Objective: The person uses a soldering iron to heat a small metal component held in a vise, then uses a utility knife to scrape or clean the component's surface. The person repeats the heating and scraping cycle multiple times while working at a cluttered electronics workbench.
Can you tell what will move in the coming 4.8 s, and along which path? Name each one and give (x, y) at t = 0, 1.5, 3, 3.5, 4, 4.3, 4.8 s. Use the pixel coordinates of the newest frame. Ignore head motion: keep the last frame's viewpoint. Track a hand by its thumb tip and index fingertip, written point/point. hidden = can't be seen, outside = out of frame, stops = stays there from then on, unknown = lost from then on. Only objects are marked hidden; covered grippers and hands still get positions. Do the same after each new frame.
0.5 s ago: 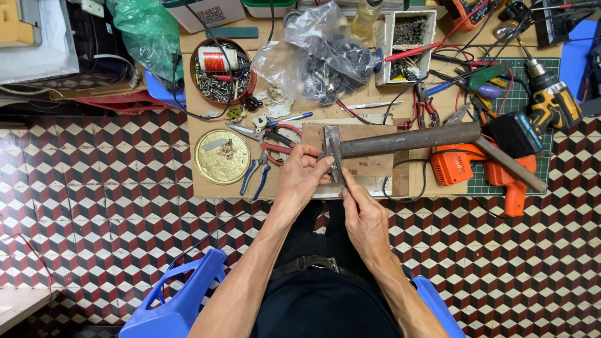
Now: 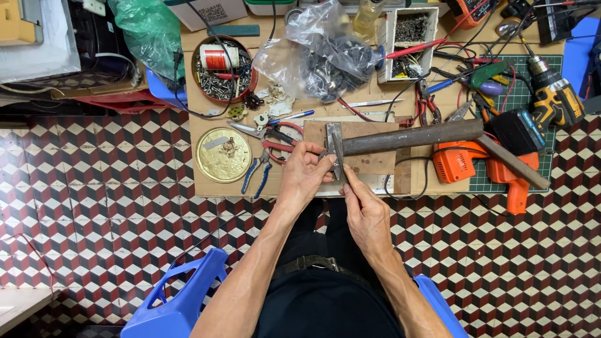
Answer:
thin gray metal file: (339, 158) (334, 158) (356, 171) (338, 159) (336, 152) (355, 156) (340, 163)
right hand: (345, 190)/(346, 166) (343, 192)/(344, 168) (360, 202)/(360, 178) (351, 194)/(348, 171) (349, 184)/(346, 161) (365, 193)/(362, 168) (347, 194)/(346, 169)

